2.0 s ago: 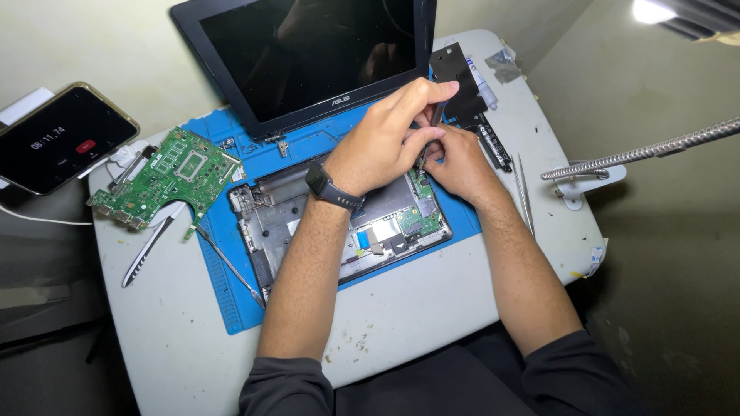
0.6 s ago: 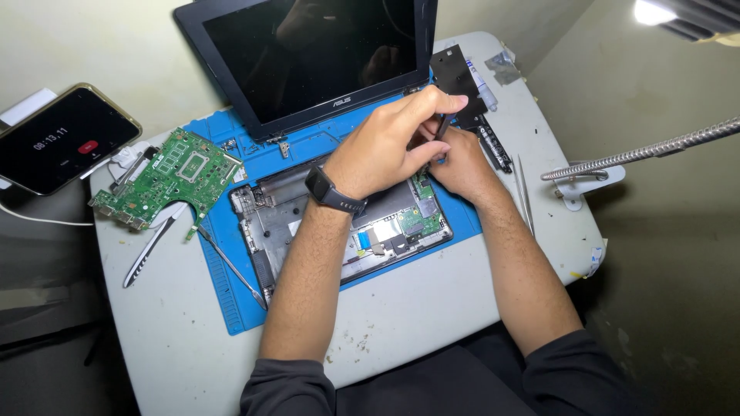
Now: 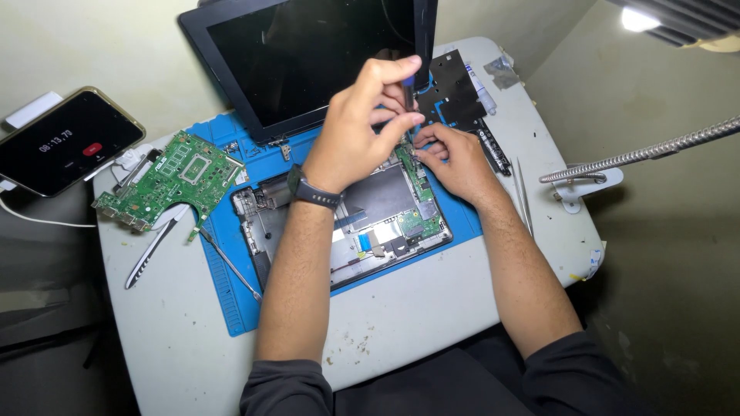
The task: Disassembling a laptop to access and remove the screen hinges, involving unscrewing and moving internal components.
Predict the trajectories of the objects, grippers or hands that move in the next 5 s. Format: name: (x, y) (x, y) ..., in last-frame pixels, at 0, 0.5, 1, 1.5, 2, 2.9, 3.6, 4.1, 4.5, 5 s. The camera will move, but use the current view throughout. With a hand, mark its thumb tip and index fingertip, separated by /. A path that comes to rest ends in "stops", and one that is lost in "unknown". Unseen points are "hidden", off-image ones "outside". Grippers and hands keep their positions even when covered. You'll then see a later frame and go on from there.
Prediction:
black precision screwdriver with blue cap: (410, 109) (364, 81) (372, 82) (382, 85) (392, 119) (408, 160) (410, 163) (410, 163) (428, 180) (435, 188)
left hand: (421, 119)/(416, 64) (372, 78)/(339, 24) (383, 82)/(362, 34) (393, 88)/(374, 40) (396, 124)/(374, 71) (412, 163)/(411, 124) (412, 166)/(413, 131) (411, 166)/(415, 132) (425, 186)/(441, 157) (436, 195)/(451, 171)
right hand: (416, 154)/(417, 145) (401, 158)/(401, 141) (410, 139)/(416, 128) (400, 147)/(410, 130) (407, 146)/(412, 126) (408, 152)/(408, 130) stops

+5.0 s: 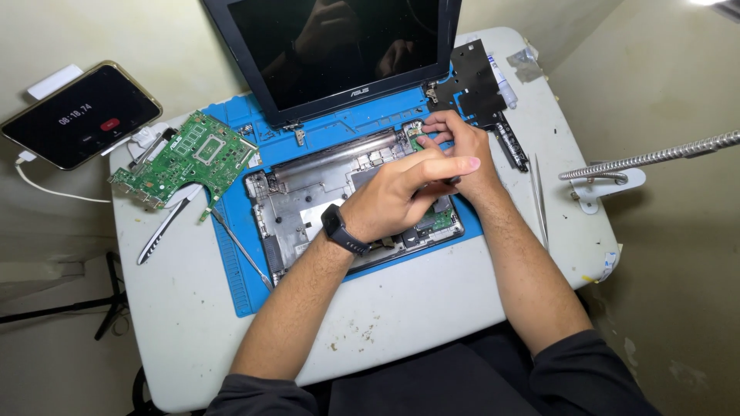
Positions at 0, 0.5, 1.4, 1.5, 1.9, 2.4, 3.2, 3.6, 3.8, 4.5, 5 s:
black precision screwdriver with blue cap: (452, 180) (452, 177) (439, 164) (440, 163) (439, 166) (443, 164) (443, 167) (442, 166) (446, 170) (440, 166) (446, 172)
left hand: (452, 188)/(470, 164) (445, 187)/(467, 156) (449, 176)/(453, 134) (449, 174)/(459, 131) (448, 179)/(452, 136) (440, 170)/(457, 133) (441, 176)/(459, 133) (446, 180)/(461, 134) (445, 181)/(462, 141) (447, 180)/(455, 136) (443, 184)/(458, 144)

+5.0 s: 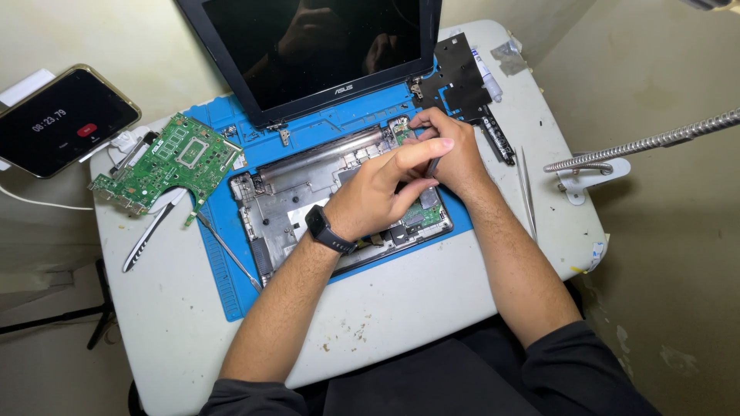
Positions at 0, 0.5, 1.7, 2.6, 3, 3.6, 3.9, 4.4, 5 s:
black precision screwdriver with blue cap: (431, 168) (432, 166) (430, 168) (292, 150) (291, 153) (310, 157) (330, 163) (405, 180) (451, 187)
left hand: (429, 180)/(442, 139) (429, 177)/(447, 137) (435, 184)/(442, 141) (296, 142)/(221, 127) (292, 143)/(223, 133) (317, 149)/(251, 132) (334, 157)/(260, 131) (412, 186)/(379, 146) (443, 192)/(466, 159)
right hand: (408, 149)/(414, 129) (405, 150)/(414, 128) (408, 144)/(414, 126) (365, 180)/(359, 158) (370, 169)/(370, 158) (351, 178)/(354, 170) (402, 131)/(412, 114) (406, 143)/(416, 116) (403, 143)/(415, 115)

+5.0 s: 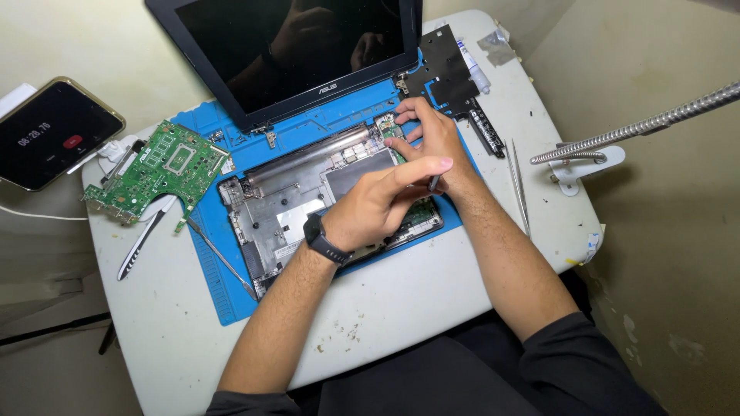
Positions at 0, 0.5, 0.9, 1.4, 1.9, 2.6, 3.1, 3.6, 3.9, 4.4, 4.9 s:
left hand: (426, 190)/(445, 157) (438, 190)/(448, 149) (434, 187)/(445, 145) (433, 188)/(447, 148) (425, 181)/(440, 142) (437, 188)/(453, 150) (432, 186)/(447, 145) (430, 187)/(442, 145) (439, 193)/(442, 148) stops

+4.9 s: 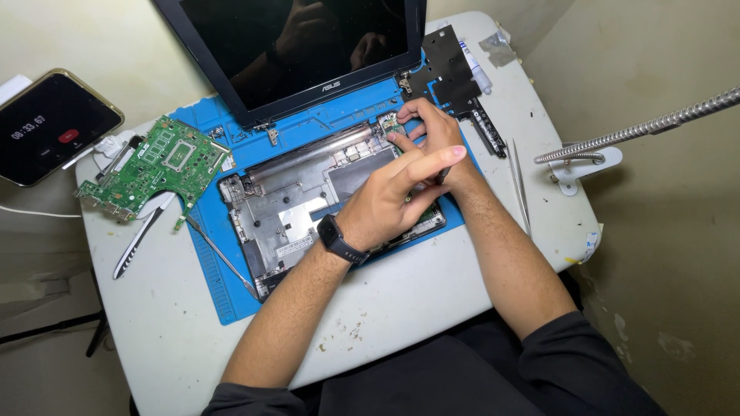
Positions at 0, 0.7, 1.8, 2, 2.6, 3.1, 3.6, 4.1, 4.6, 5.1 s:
black precision screwdriver with blue cap: (442, 176) (438, 174) (425, 168) (364, 144) (271, 159) (288, 163) (289, 166) (310, 172) (370, 199) (369, 199)
left hand: (442, 189)/(453, 150) (445, 189)/(450, 147) (434, 180)/(425, 133) (379, 148)/(312, 93) (266, 151)/(191, 151) (298, 158)/(224, 147) (286, 154)/(211, 145) (309, 165)/(236, 144) (382, 206)/(342, 167) (377, 206)/(340, 169)
right hand: (392, 134)/(402, 117) (393, 135)/(402, 117) (393, 136)/(400, 121) (396, 130)/(401, 116) (351, 167)/(350, 163) (344, 170)/(341, 167) (405, 236)/(400, 217) (411, 245)/(407, 227) stops

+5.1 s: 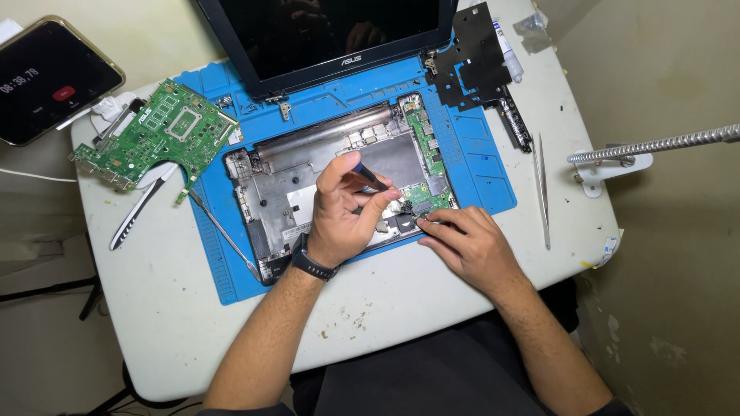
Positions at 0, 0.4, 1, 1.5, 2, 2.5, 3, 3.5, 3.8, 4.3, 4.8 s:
black precision screwdriver with blue cap: (383, 188) (415, 204) (433, 211) (425, 206) (422, 203) (422, 201) (419, 201) (415, 200) (414, 198) (411, 197) (408, 195)
left hand: (390, 196)/(354, 154) (413, 210)/(426, 183) (426, 214)/(446, 194) (423, 214)/(436, 189) (423, 214)/(435, 187) (416, 208)/(434, 181) (419, 211)/(430, 178) (416, 209)/(424, 175) (420, 212)/(421, 177) (416, 208)/(416, 173) (414, 207)/(408, 171)

